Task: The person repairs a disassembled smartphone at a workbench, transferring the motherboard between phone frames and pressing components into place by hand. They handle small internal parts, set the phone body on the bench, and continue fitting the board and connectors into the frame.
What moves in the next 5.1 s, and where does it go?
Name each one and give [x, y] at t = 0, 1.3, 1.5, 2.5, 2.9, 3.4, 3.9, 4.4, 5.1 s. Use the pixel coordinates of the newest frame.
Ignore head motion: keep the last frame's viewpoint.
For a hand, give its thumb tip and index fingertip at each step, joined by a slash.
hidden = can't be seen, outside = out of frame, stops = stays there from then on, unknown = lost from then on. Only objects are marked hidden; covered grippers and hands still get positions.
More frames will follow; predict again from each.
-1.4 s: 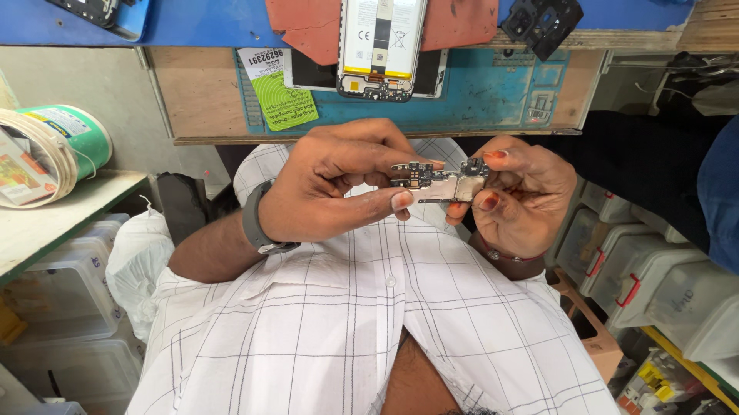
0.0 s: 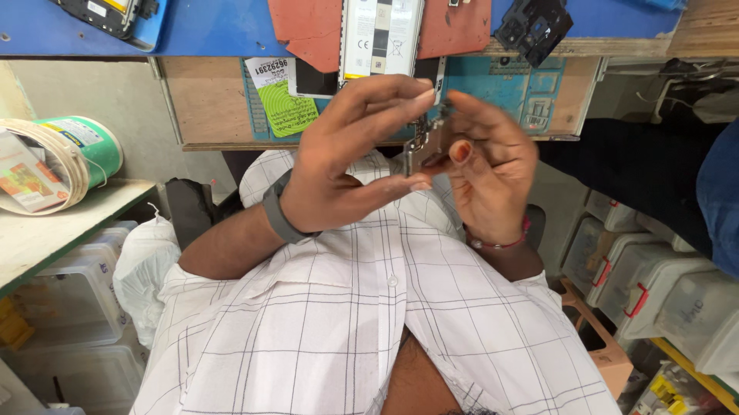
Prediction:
phone motherboard with metal shields: [430, 144] [440, 148] [439, 147] [432, 150] [438, 152] [445, 143] [447, 110] [465, 117] [496, 128]
black phone frame with white battery: [380, 35] [380, 35] [380, 35] [380, 35] [380, 35] [380, 35] [406, 29] [372, 106] [406, 187]
left hand: [426, 190]/[426, 104] [432, 181]/[391, 48] [430, 181]/[386, 47] [426, 187]/[395, 63] [422, 183]/[409, 84] [409, 99]/outside [380, 93]/outside [391, 98]/[401, 64] [410, 157]/[428, 166]
right hand: [470, 143]/[458, 103] [498, 128]/[408, 130] [496, 126]/[411, 128] [486, 136]/[417, 118] [493, 145]/[422, 119] [470, 141]/[467, 118] [416, 114]/[434, 88] [417, 180]/[428, 160] [513, 140]/[535, 103]

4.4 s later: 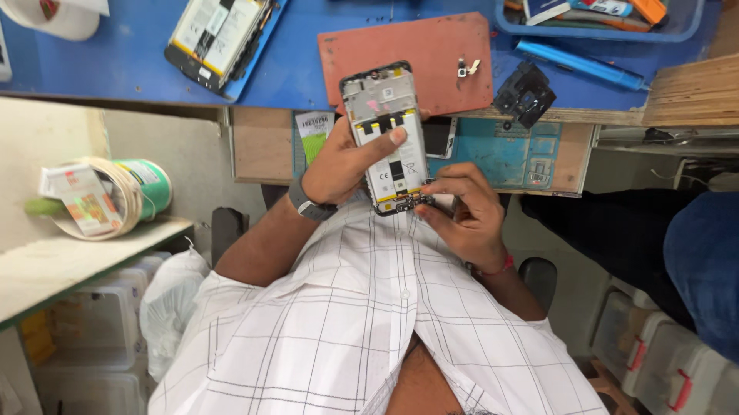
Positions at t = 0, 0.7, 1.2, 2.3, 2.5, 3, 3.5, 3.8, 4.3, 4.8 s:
phone motherboard with metal shields: [462, 155] [484, 161] [438, 163] [433, 172] [432, 173] [433, 172] [429, 171] [419, 165] [408, 160] [429, 176]
black phone frame with white battery: [387, 139] [410, 204] [411, 204] [416, 201] [416, 202] [418, 202] [418, 201] [412, 197] [405, 193] [419, 209]
left hand: [401, 135]/[412, 113] [415, 182]/[432, 194] [428, 213]/[436, 204] [435, 223]/[449, 191] [436, 223]/[449, 193] [434, 202]/[450, 187] [416, 174]/[436, 194] [410, 172]/[424, 191] [402, 172]/[418, 183] [416, 183]/[424, 203]
right hand: [422, 205]/[431, 188] [498, 171]/[513, 142] [451, 184]/[473, 164] [441, 209]/[455, 182] [441, 207]/[452, 186] [443, 207]/[444, 182] [456, 199]/[470, 167] [438, 218]/[458, 200] [432, 213]/[443, 210] [481, 181]/[474, 157]

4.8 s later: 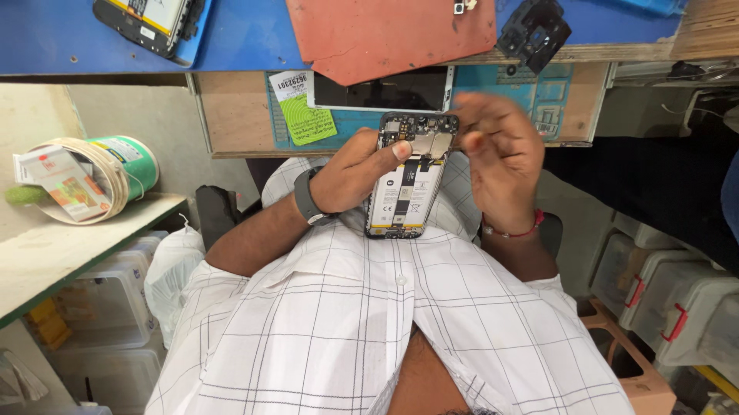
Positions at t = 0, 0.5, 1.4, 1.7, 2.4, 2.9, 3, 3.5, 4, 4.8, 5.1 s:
phone motherboard with metal shields: [418, 137] [428, 140] [415, 133] [421, 131] [449, 142] [447, 141] [447, 141] [441, 152] [434, 126] [426, 123] [423, 119]
black phone frame with white battery: [408, 176] [413, 179] [397, 180] [404, 174] [430, 179] [428, 177] [428, 177] [428, 183] [425, 157] [420, 146] [418, 141]
left hand: [404, 147]/[414, 167] [398, 151]/[408, 121] [413, 135]/[410, 132] [408, 127]/[420, 109] [431, 142]/[452, 93] [437, 144]/[454, 110] [438, 146]/[454, 109] [437, 195]/[454, 149] [432, 171]/[443, 117] [427, 164]/[433, 86] [427, 162]/[433, 90]
right hand: [476, 142]/[468, 112] [457, 149]/[466, 124] [440, 138]/[442, 130] [453, 146]/[452, 125] [475, 162]/[482, 128] [468, 148]/[476, 119] [469, 150]/[473, 121] [478, 156]/[481, 126] [426, 202]/[451, 186] [404, 207]/[440, 182] [406, 206]/[446, 179]

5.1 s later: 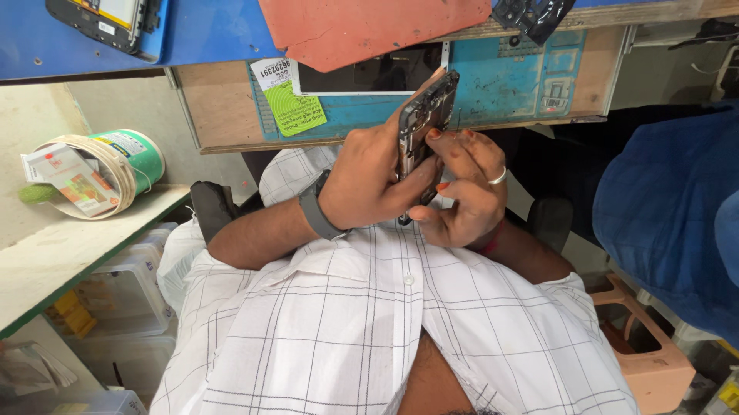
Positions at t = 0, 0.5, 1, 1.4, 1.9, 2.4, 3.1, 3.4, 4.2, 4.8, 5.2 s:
phone motherboard with metal shields: [425, 115] [426, 115] [427, 116] [424, 118] [416, 114] [407, 118] [369, 88] [369, 89] [375, 81] [382, 81] [386, 85]
black phone frame with white battery: [420, 141] [423, 153] [423, 149] [419, 144] [415, 158] [406, 162] [370, 143] [369, 143] [371, 134] [379, 133] [380, 138]
left hand: [431, 161]/[434, 84] [434, 166]/[433, 127] [436, 167]/[434, 111] [429, 162]/[431, 87] [421, 155]/[430, 92] [412, 156]/[419, 98] [373, 121]/[377, 93] [370, 121]/[377, 96] [375, 112]/[379, 89] [383, 108]/[387, 86] [386, 116]/[392, 92]
right hand: [410, 211]/[452, 181] [442, 204]/[476, 187] [428, 198]/[460, 179] [410, 203]/[442, 171] [475, 159]/[487, 120] [447, 191]/[438, 150] [408, 174]/[403, 132] [403, 155]/[399, 132] [407, 137]/[405, 129] [416, 133]/[413, 128] [418, 133]/[416, 135]

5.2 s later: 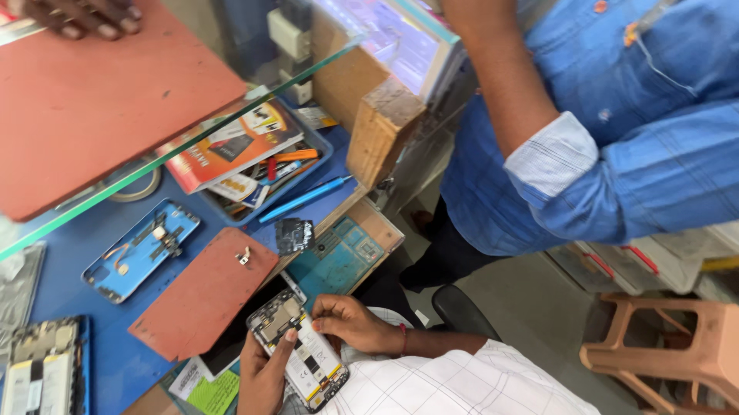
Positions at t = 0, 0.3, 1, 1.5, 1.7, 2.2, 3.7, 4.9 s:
phone motherboard with metal shields: [278, 317] [284, 314] [292, 313] [293, 308] [297, 311] [303, 319] stops
black phone frame with white battery: [298, 349] [306, 347] [315, 341] [311, 332] [314, 334] stops
left hand: [291, 333]/[287, 318] [297, 331]/[297, 315] [308, 331]/[303, 314] [310, 322]/[302, 307] [315, 327]/[307, 311] [321, 336]/[313, 315] stops
right hand: [317, 325]/[318, 328] [319, 312]/[323, 322] [330, 307]/[338, 317] [325, 297]/[327, 307] [325, 298]/[326, 304] [329, 303]/[336, 307] [325, 304]/[324, 305] [327, 301]/[329, 305]

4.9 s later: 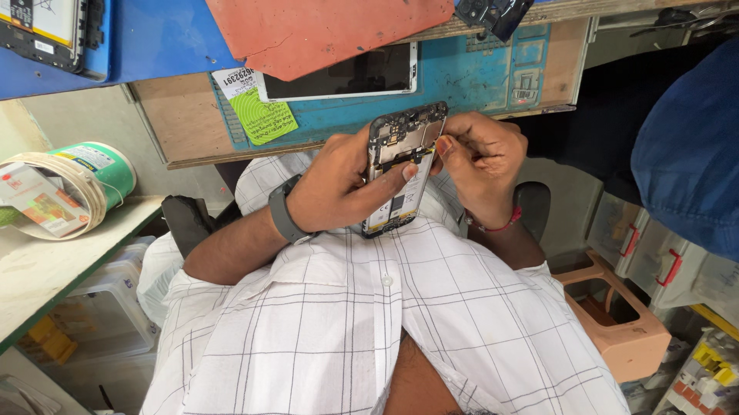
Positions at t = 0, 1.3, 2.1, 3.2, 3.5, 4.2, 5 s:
phone motherboard with metal shields: [408, 134] [396, 127] [391, 141] [324, 343] [329, 366] [320, 351] [302, 345]
black phone frame with white battery: [401, 171] [393, 168] [389, 182] [325, 358] [326, 380] [321, 361] [307, 353]
left hand: [409, 174]/[414, 140] [398, 161]/[404, 143] [399, 174]/[400, 161] [316, 359]/[332, 343] [322, 378]/[344, 355] [309, 363]/[326, 331] [292, 357]/[303, 319]
right hand: [440, 135]/[436, 138] [434, 142]/[433, 151] [429, 152]/[426, 159] [349, 368]/[357, 338] [343, 373]/[353, 381] [338, 347]/[343, 355] [322, 346]/[333, 345]

